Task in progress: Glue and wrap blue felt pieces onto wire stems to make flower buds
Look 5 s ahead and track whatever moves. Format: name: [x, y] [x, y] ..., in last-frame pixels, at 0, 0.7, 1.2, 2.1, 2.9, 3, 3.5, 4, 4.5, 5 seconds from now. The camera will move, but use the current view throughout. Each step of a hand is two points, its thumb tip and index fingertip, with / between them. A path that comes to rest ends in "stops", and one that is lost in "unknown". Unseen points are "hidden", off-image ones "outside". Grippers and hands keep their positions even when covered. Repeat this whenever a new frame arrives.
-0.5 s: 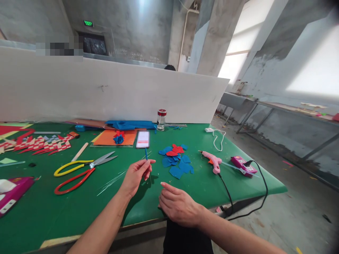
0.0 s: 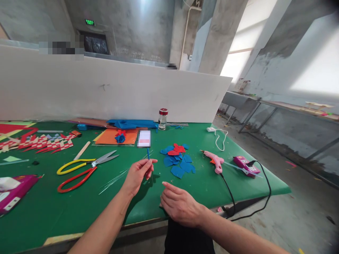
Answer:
blue felt petal: hidden hidden hidden hidden hidden hidden hidden [177, 154] [177, 157] [178, 162]
right hand: [164, 203]/[164, 205] [181, 167]/[183, 186] [187, 168]/[188, 188] [192, 168]/[192, 189] [188, 163]/[186, 166] [189, 162]/[187, 164] [180, 160]/[179, 158] [183, 154]/[182, 155] [182, 154]/[183, 157] [182, 161]/[183, 162]

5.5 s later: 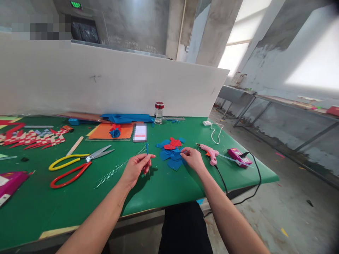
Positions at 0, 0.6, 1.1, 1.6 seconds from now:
blue felt petal: [176, 156] [176, 157] [167, 167] [162, 179]
right hand: [181, 154]/[181, 154] [180, 155]/[181, 155] [171, 165]/[172, 164] [167, 175]/[166, 175]

